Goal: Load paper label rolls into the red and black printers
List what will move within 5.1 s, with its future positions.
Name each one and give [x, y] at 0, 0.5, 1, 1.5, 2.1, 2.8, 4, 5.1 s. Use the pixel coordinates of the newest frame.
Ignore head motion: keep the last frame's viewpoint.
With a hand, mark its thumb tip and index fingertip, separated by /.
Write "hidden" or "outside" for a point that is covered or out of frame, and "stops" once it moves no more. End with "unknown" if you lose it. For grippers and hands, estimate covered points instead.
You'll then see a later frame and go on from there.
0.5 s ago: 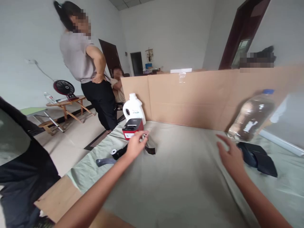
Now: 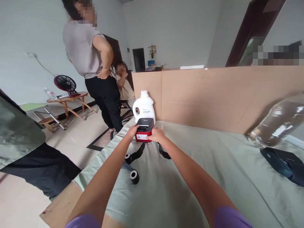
red label printer with black lid: [144, 130] [150, 124] [232, 170] [227, 173] [227, 175] [224, 175] [218, 172] [224, 177]
left hand: [140, 125]/[141, 124] [141, 124]/[142, 115] [217, 176]/[205, 151] [214, 178]/[204, 155] [204, 168]/[205, 170] [207, 178]/[208, 168] [209, 179]/[207, 166] [209, 180]/[209, 166]
right hand: [145, 138]/[149, 131] [152, 133]/[156, 116] [229, 184]/[235, 162] [224, 187]/[232, 164] [222, 185]/[236, 165] [228, 155]/[220, 155] [154, 150]/[149, 148] unknown

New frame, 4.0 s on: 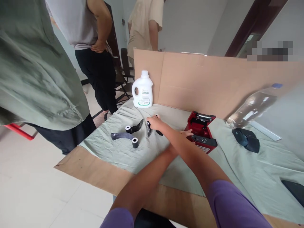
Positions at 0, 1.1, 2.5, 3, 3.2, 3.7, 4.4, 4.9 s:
black label roll with white core: [156, 119] hidden [203, 138] hidden hidden hidden hidden hidden
left hand: [194, 143]/[194, 134] [193, 143]/[195, 134] [196, 146]/[202, 146] [201, 150]/[207, 149] [200, 150]/[206, 149] [193, 143]/[192, 130] stops

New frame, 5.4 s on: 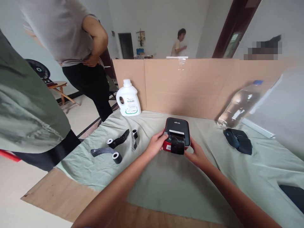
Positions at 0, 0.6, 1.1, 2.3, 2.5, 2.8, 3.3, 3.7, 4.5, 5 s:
small black label printer: [237, 141] [237, 141] [237, 141] [233, 140] [209, 139] [180, 141] [181, 145] stops
red label printer with black lid: [177, 135] [131, 117] stops
left hand: [168, 134]/[169, 131] [124, 115]/[122, 118] [117, 116]/[118, 115] [195, 182]/[197, 167] [197, 189]/[200, 173] [210, 225]/[218, 206] outside/[221, 216] [199, 195]/[203, 189] [172, 139]/[171, 140] [173, 139]/[171, 140]
right hand: [180, 148]/[180, 135] [133, 122]/[134, 112] [156, 130]/[157, 121] [226, 136]/[235, 131] [204, 137]/[212, 129] [176, 142]/[182, 133] [187, 134]/[190, 127] [197, 141]/[193, 136] [190, 147]/[187, 133] [189, 146]/[186, 134]

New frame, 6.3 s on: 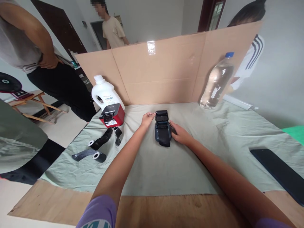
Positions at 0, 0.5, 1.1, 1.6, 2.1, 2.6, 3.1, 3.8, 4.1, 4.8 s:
black label roll with white core: [93, 145] [93, 145] [93, 145] [88, 143] [83, 140] [77, 137] [149, 117] [157, 121] [156, 129] [161, 128]
black label roll with white core: [162, 127] [162, 127] [110, 140] [93, 143] [109, 148] stops
left hand: [156, 113]/[155, 116] [161, 130]/[162, 127] [114, 143]/[109, 146] [98, 146]/[93, 143] [100, 145]/[93, 141] [82, 134]/[80, 130] [152, 123]/[153, 118] [162, 127]/[157, 121] [161, 135]/[154, 124] [166, 138]/[157, 129]
right hand: [171, 133]/[168, 121] [171, 133]/[168, 121] [171, 133]/[168, 120] [171, 132]/[169, 120] [171, 133]/[169, 120] [172, 132]/[169, 121] [156, 117]/[151, 116] [157, 117]/[163, 116] [159, 128]/[160, 125] [163, 119]/[162, 120]

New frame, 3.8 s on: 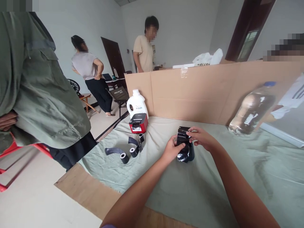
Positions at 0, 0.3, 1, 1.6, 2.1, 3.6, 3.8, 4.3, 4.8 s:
small black label printer: [187, 149] [187, 149] [187, 149] [186, 146] [185, 146] [184, 148] [182, 147] [182, 145] [188, 149]
black label roll with white core: [183, 137] [180, 145] [184, 144] [184, 144] [183, 145] hidden hidden hidden hidden
left hand: [188, 145]/[181, 137] [184, 152]/[177, 140] [190, 157]/[179, 145] [189, 156]/[178, 145] [189, 157]/[179, 145] [188, 163]/[191, 163] [187, 161]/[191, 161] [176, 149]/[178, 148] [189, 133]/[191, 141]
right hand: [184, 133]/[189, 133] [183, 145]/[184, 142] [186, 136]/[184, 137] [186, 138]/[184, 137] [186, 138]/[187, 135] [185, 145]/[181, 138] [187, 139]/[180, 137] [187, 141]/[183, 137] [187, 135]/[183, 131]

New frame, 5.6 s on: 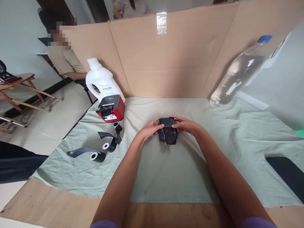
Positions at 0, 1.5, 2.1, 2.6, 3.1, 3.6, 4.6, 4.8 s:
small black label printer: [168, 130] [226, 113] [231, 113] stops
red label printer with black lid: [111, 108] [111, 108] [111, 108] [111, 108] [111, 108] [111, 108] [163, 135] [162, 135]
left hand: [165, 124]/[162, 118] [222, 113]/[216, 105] [224, 119]/[221, 112] [215, 188]/[214, 166] [172, 173]/[174, 172] [99, 107]/[106, 106] [150, 142]/[146, 125] [149, 143]/[145, 126]
right hand: [173, 125]/[168, 117] [221, 120]/[229, 111] [224, 120]/[238, 110] [203, 133]/[209, 128] [124, 112]/[120, 107] [112, 118]/[115, 102] [164, 149]/[170, 129] [163, 151]/[168, 130]

